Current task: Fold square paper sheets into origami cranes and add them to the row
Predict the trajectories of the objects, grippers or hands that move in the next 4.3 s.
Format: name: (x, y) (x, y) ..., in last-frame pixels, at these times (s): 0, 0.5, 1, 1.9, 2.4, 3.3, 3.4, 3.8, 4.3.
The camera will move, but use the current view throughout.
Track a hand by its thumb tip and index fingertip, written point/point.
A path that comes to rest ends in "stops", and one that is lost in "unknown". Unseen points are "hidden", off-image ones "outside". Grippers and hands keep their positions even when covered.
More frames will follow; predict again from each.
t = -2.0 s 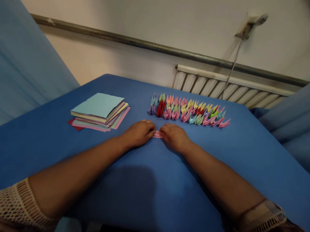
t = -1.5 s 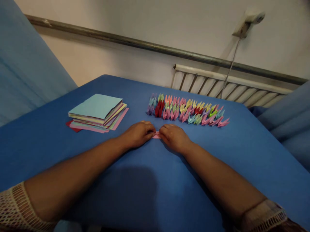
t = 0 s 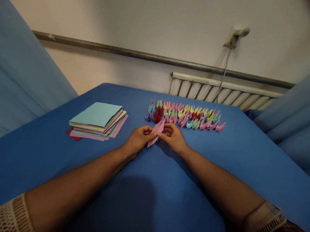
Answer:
pink origami paper crane: (156, 132) (158, 134) (159, 135) (157, 137) (157, 141) (158, 145) (157, 145) (157, 146) (159, 135)
right hand: (158, 133)/(162, 127) (160, 132)/(163, 136) (158, 133)/(163, 136) (158, 137)/(163, 138) (156, 140)/(159, 141) (156, 144)/(159, 145) (156, 144)/(159, 145) (155, 146)/(160, 146) (160, 132)/(162, 137)

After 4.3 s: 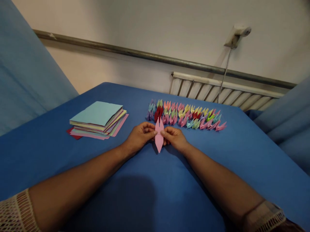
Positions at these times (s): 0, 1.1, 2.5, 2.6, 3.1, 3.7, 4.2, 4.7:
pink origami paper crane: (159, 135) (158, 134) (163, 132) (163, 131) (155, 128) (159, 134) (157, 130) (157, 128)
left hand: (159, 133)/(155, 130) (159, 132)/(156, 132) (158, 133)/(158, 131) (160, 136)/(162, 133) (161, 136)/(155, 133) (160, 135)/(156, 134) (159, 131)/(156, 130) (159, 131)/(157, 129)
right hand: (160, 132)/(162, 137) (160, 133)/(162, 131) (165, 126)/(166, 134) (165, 127)/(166, 134) (162, 135)/(155, 133) (160, 133)/(164, 130) stops

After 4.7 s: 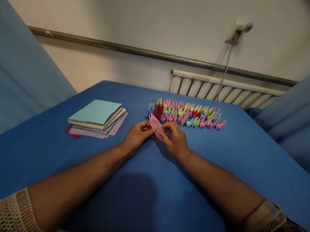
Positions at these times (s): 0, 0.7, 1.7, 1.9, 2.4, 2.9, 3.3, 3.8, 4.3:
left hand: (158, 130)/(156, 128) (159, 130)/(157, 128) (157, 135)/(161, 130) (159, 135)/(159, 130) (159, 130)/(155, 128) (160, 133)/(156, 133) (160, 134)/(157, 137) (161, 136)/(156, 137) (162, 137)/(155, 139)

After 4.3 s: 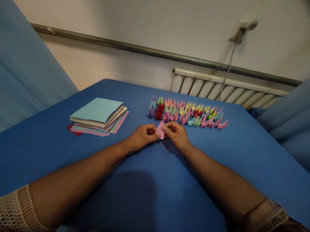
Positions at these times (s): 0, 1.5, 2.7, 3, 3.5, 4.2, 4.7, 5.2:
left hand: (163, 136)/(156, 137) (158, 130)/(156, 130) (162, 131)/(159, 130) (163, 132)/(160, 127) (162, 132)/(157, 131) (161, 131)/(159, 126) (161, 129)/(159, 132) (160, 128)/(158, 130)
right hand: (162, 128)/(164, 130) (159, 131)/(162, 131) (164, 130)/(164, 131) (162, 131)/(162, 131) (159, 131)/(161, 132) (159, 132)/(160, 133) (158, 132)/(159, 135) (162, 129)/(162, 129)

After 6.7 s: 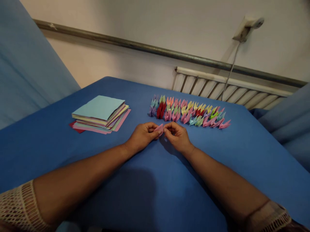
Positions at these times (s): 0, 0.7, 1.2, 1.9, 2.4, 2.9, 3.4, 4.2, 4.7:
pink origami paper crane: (159, 130) (159, 128) (160, 130) (160, 137) (160, 133) (158, 130) stops
left hand: (165, 131)/(161, 132) (162, 130)/(160, 127) (159, 132)/(161, 129) (165, 138)/(159, 141) (165, 133)/(161, 135) (164, 131)/(160, 131) (163, 128)/(163, 131) (166, 131)/(160, 134) (165, 130)/(158, 135)

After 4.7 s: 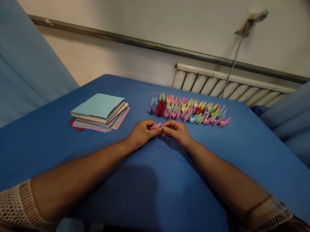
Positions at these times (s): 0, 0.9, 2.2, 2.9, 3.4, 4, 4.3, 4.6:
left hand: (165, 128)/(158, 133) (163, 127)/(162, 129) (165, 126)/(162, 130) (164, 127)/(163, 129) (164, 127)/(161, 130) (162, 125)/(159, 126) (163, 126)/(160, 126) (163, 126)/(161, 126)

